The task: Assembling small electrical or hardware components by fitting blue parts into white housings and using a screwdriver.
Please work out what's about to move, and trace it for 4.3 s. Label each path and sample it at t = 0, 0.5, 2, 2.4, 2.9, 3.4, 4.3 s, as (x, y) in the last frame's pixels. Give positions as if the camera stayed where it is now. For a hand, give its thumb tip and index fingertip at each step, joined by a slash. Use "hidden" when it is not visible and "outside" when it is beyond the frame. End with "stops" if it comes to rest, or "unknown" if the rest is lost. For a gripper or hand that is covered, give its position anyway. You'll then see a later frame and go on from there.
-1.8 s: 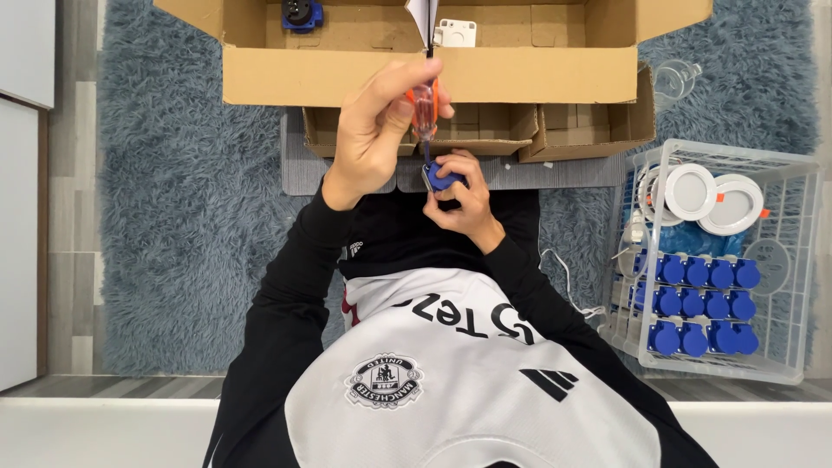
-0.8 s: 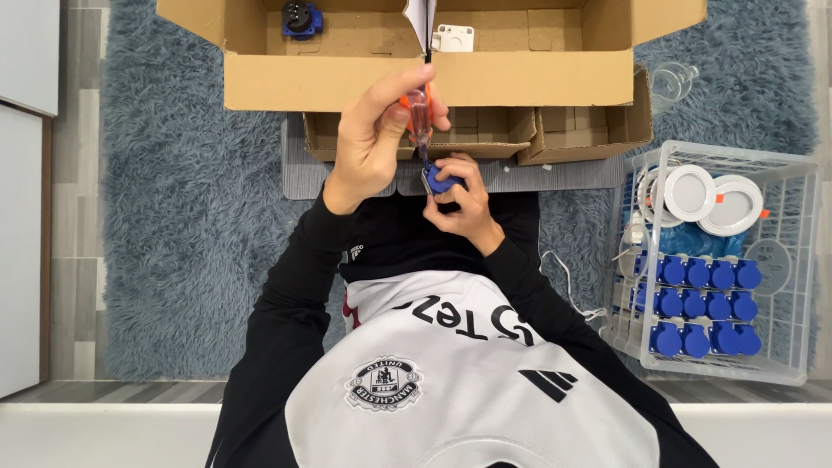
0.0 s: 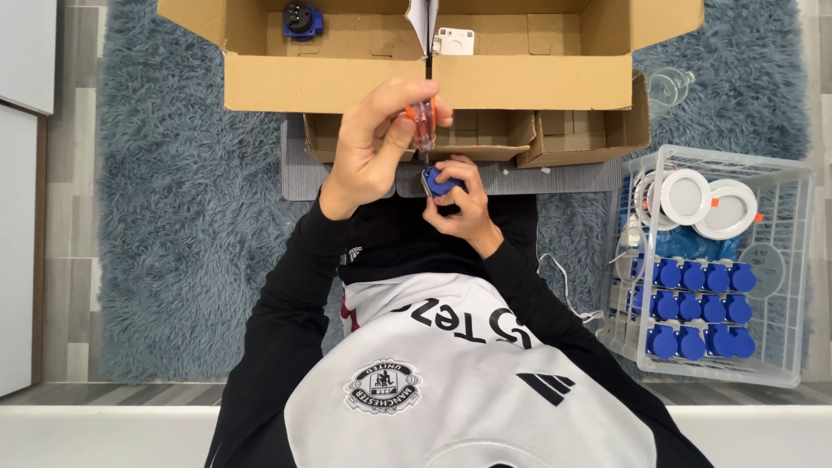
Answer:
assembled blue and white socket: (441, 183) (441, 182) (453, 231) (458, 227) (453, 224) (456, 226) (472, 224)
left hand: (418, 121)/(433, 88) (431, 142)/(429, 74) (446, 232)/(460, 191) (456, 243)/(461, 195) (452, 242)/(455, 197) (455, 240)/(458, 211) (464, 235)/(468, 192)
right hand: (430, 198)/(447, 206) (429, 198)/(447, 207) (458, 268)/(455, 228) (535, 298)/(518, 267) (618, 317)/(608, 292) (512, 254)/(512, 211) (471, 252)/(476, 210)

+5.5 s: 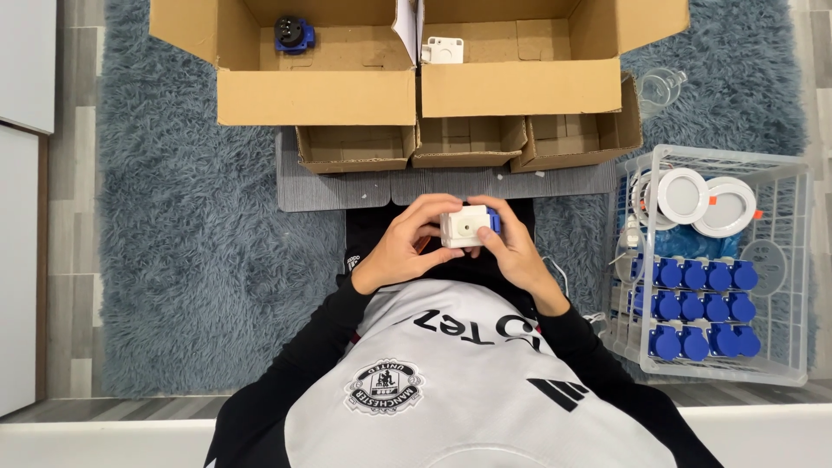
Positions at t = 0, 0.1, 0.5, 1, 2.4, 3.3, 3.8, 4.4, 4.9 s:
assembled blue and white socket: (469, 226) (468, 225) (465, 227) (470, 231) (723, 329) (738, 333) (751, 337) stops
blue socket insert with black back: (294, 35) (294, 35) (294, 35) (294, 35) hidden (294, 35) (312, 50) (353, 93) (444, 210)
left hand: (460, 253)/(461, 203) (458, 250)/(458, 198) (459, 248)/(461, 204) (457, 244)/(460, 203) (457, 232)/(459, 218) (316, 69)/(280, 15) (305, 67)/(310, 25) (364, 120)/(359, 66) (453, 231)/(447, 192)
right hand: (480, 231)/(475, 197) (471, 238)/(472, 200) (476, 237)/(473, 191) (476, 236)/(471, 205) (735, 317)/(745, 314) (723, 301)/(742, 310) (683, 187)/(695, 164) (543, 142)/(543, 151) (538, 144)/(554, 157)

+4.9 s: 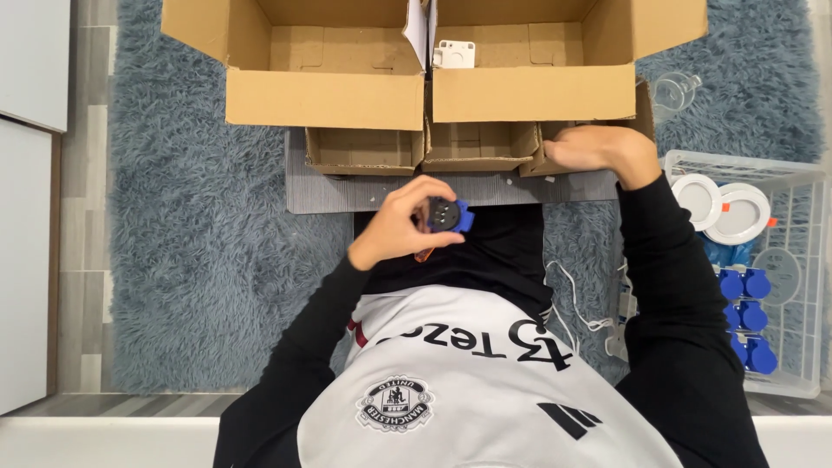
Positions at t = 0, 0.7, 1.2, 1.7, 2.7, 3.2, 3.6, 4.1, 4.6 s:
blue socket insert with black back: (449, 216) (445, 205) (424, 215) (427, 208) (446, 222) (451, 224) (436, 225) (464, 217) (476, 206)
white socket housing: (454, 55) (454, 55) (455, 53) (460, 29) (477, 219) (481, 215) (456, 209) (463, 196) (469, 189)
left hand: (457, 237)/(451, 198) (460, 221)/(448, 181) (440, 224)/(430, 203) (425, 220)/(432, 181) (463, 250)/(448, 201) (464, 253)/(457, 200) (444, 232)/(443, 176) (477, 232)/(464, 186) (488, 220)/(472, 178)
right hand: (545, 149)/(562, 161) (553, 141)/(568, 154) (461, 56)/(462, 27) (472, 52)/(473, 18) (459, 246)/(459, 191) (460, 242)/(463, 193) (446, 244)/(446, 198) (456, 160)/(468, 164) (460, 150)/(497, 173)

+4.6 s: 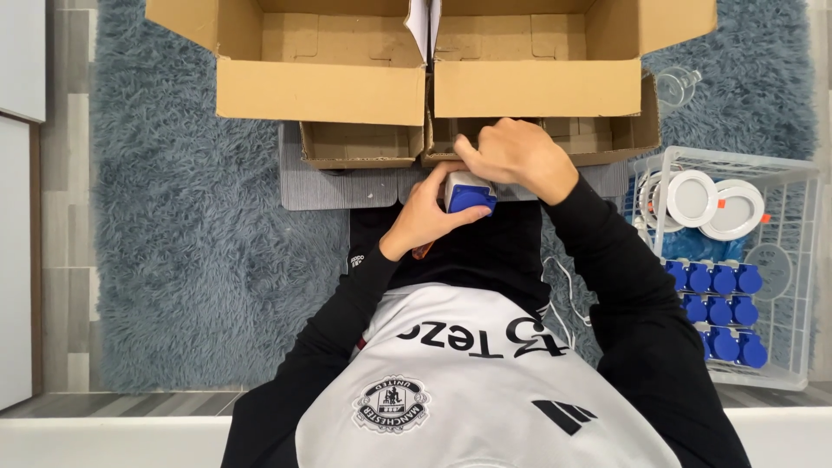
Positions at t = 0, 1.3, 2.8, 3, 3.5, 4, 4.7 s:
orange-handled screwdriver: (422, 250) (422, 250) hidden hidden hidden hidden (550, 221)
blue socket insert with black back: (472, 200) (440, 206) (482, 240) (486, 249) (480, 265) (460, 209) (463, 189)
white socket housing: (465, 183) (455, 194) (477, 212) (483, 222) (486, 242) (478, 206) (444, 197)
left hand: (484, 215)/(468, 171) (452, 206)/(451, 176) (499, 245)/(480, 192) (499, 255)/(490, 204) (490, 267)/(503, 235) (473, 224)/(467, 187) (470, 216)/(452, 170)
right hand: (457, 142)/(493, 166) (481, 212)/(477, 195) (502, 200)/(489, 198) (512, 196)/(490, 215) (492, 207)/(478, 235) (433, 258)/(432, 242) (572, 218)/(621, 192)

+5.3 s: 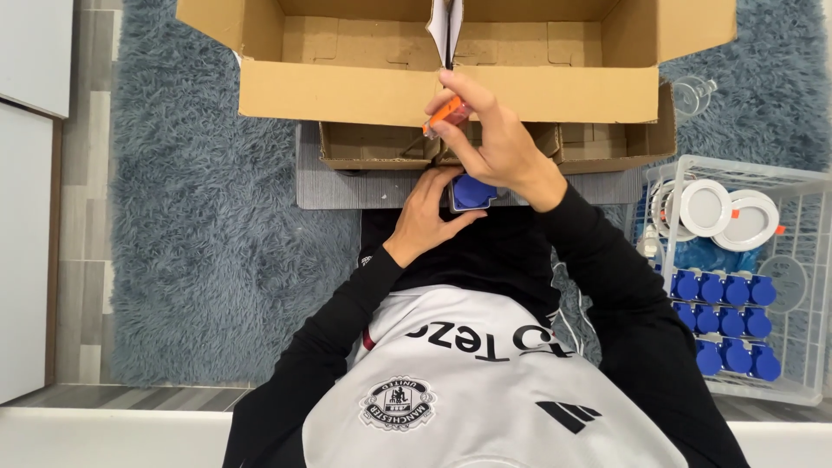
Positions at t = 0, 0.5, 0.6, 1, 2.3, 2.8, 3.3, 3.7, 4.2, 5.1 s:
orange-handled screwdriver: (443, 117) (459, 103) (468, 103) (543, 144) (585, 151) (575, 112) (536, 119) (542, 120) (525, 131) (526, 134)
small metal screw: hidden hidden hidden (404, 169) (440, 199) (488, 158) (483, 168) hidden hidden hidden
left hand: (480, 212)/(459, 169) (483, 214)/(460, 169) (484, 216)/(459, 168) (416, 196)/(399, 158) (456, 206)/(454, 183) (484, 206)/(474, 174) (482, 207)/(476, 177) stops
right hand: (437, 128)/(445, 76) (461, 107)/(478, 52) (483, 100)/(510, 47) (610, 136)/(647, 101) (619, 141)/(710, 82) (611, 93)/(672, 53) (550, 125)/(578, 55) (513, 116)/(564, 61) (532, 152)/(526, 87) (508, 150)/(523, 90)

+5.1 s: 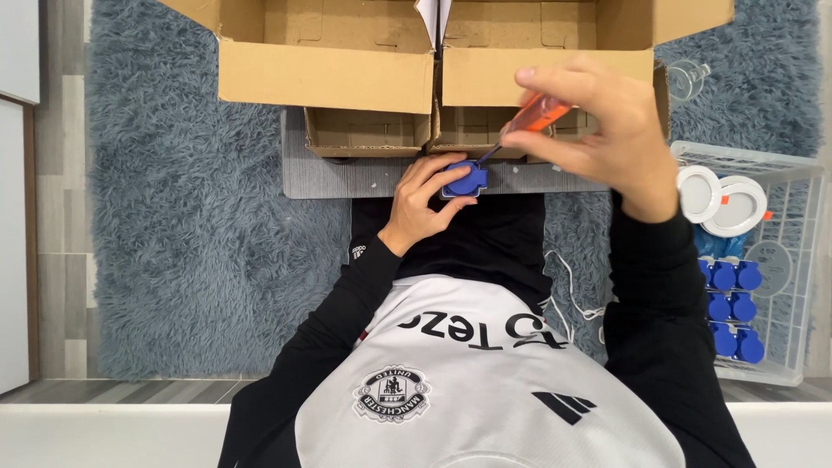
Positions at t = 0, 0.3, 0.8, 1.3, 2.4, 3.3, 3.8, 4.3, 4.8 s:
orange-handled screwdriver: (526, 122) (535, 124) (527, 131) (471, 118) (557, 143) (565, 146) (557, 152) (554, 159) (560, 155)
small metal screw: hidden hidden hidden hidden (404, 151) (404, 152) (405, 153) (409, 156) (415, 169)
left hand: (474, 199)/(469, 168) (475, 200)/(470, 169) (475, 199)/(469, 168) (476, 199)/(471, 168) (412, 184)/(392, 147) (385, 136)/(391, 128) (401, 160)/(395, 151) (403, 156)/(403, 150) (414, 177)/(411, 167)
right hand: (506, 137)/(524, 74) (489, 126)/(533, 64) (501, 128)/(527, 75) (486, 121)/(520, 60) (613, 136)/(673, 107) (621, 143)/(681, 116) (620, 151)/(672, 128) (615, 165)/(676, 142) (606, 154)/(678, 123)

